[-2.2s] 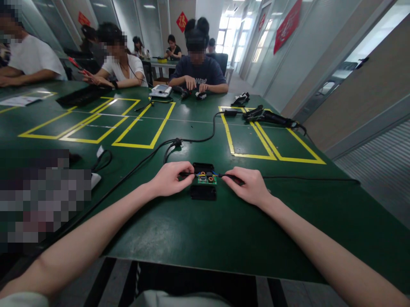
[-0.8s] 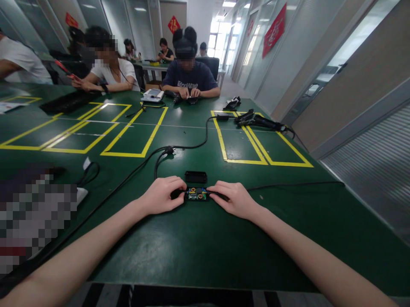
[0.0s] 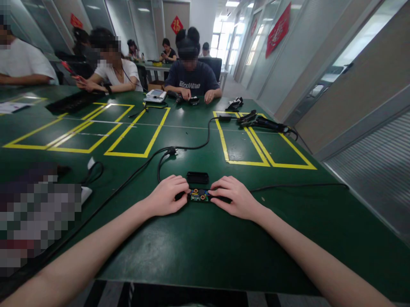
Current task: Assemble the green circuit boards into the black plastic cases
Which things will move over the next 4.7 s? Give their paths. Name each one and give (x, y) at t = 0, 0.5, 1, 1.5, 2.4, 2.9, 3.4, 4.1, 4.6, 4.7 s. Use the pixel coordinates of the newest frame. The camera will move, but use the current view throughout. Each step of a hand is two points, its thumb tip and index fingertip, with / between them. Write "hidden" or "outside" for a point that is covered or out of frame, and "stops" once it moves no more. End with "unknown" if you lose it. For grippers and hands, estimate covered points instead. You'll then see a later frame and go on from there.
black plastic case cover: (197, 177) (199, 181) (201, 184) (201, 186) (200, 193) (199, 193) (200, 195) (198, 197) (202, 196) (202, 196)
left hand: (185, 193)/(187, 197) (194, 205)/(197, 173) (192, 203)/(200, 179) (192, 203)/(200, 183) (192, 203)/(194, 192) (191, 203)/(194, 192) (189, 203)/(194, 193) (184, 203)/(193, 194) (196, 202)/(200, 193) (198, 203)/(201, 191)
right hand: (211, 199)/(209, 196) (209, 192)/(203, 187) (213, 188)/(209, 183) (213, 189)/(205, 183) (210, 201)/(203, 194) (211, 203)/(203, 196) (207, 205)/(202, 195) (206, 209)/(201, 196) (205, 206)/(201, 194) (205, 205)/(202, 194)

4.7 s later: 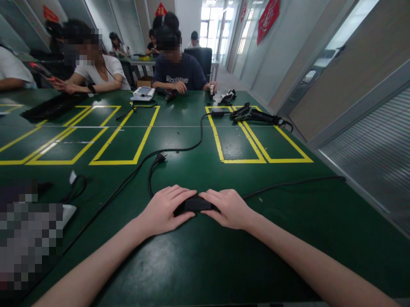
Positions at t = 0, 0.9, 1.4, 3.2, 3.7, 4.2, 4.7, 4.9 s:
green circuit board with attached power cord: hidden hidden hidden hidden hidden hidden (270, 161) (237, 177)
black plastic case base: (197, 207) (196, 212) (200, 210) hidden hidden hidden (268, 167) (231, 183)
black plastic case cover: (197, 202) (196, 207) (200, 204) hidden hidden hidden (262, 162) (228, 173)
left hand: (193, 210)/(196, 197) (199, 211)/(198, 212) (199, 213)/(194, 206) (194, 218)/(201, 212) (194, 218)/(201, 214) (194, 218)/(200, 214) (195, 218)/(200, 215) (194, 215)/(202, 208)

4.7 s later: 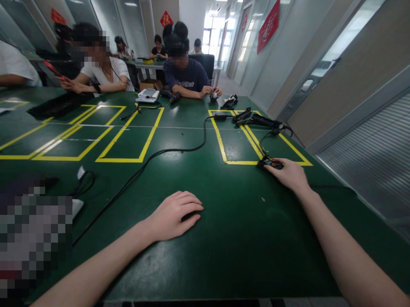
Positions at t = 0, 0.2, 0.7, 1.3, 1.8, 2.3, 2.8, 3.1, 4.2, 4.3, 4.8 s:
green circuit board with attached power cord: (272, 164) (239, 178) (211, 214) (209, 209) (208, 212) (207, 208) (206, 205) (205, 202) (204, 198) stops
black plastic case base: (269, 169) (234, 183) (204, 243) (204, 243) (201, 229) (205, 230) (204, 224) (204, 220) (206, 215) stops
black plastic case cover: (263, 165) (231, 173) (199, 221) (204, 196) (203, 198) (206, 193) (205, 189) (203, 185) stops
left hand: (199, 216)/(205, 213) (199, 213)/(206, 206) (205, 233)/(209, 201) (201, 216)/(199, 199) (208, 233)/(198, 203) (204, 210)/(200, 201) (195, 204)/(198, 200) (195, 206)/(198, 193) (193, 206)/(195, 187) (193, 205)/(195, 186) (192, 204)/(195, 182)
right hand: (263, 165)/(269, 163) (234, 182)/(233, 176) (206, 222)/(203, 209) (205, 214)/(202, 204) (207, 214)/(202, 207) (205, 215)/(203, 199) (206, 216)/(202, 198) (206, 211)/(201, 192) (213, 206)/(207, 186) (213, 205)/(207, 186) (217, 200)/(212, 189)

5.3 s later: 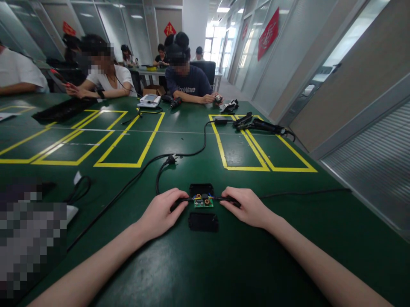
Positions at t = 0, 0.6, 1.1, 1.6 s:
green circuit board with attached power cord: (203, 201) (203, 219) (203, 220) (205, 213)
left hand: (185, 203)/(188, 202) (183, 217)/(188, 217) (185, 220)/(189, 221) (192, 214)/(190, 221)
right hand: (221, 203)/(224, 205) (219, 212)/(222, 218) (219, 214)/(221, 220) (218, 204)/(221, 212)

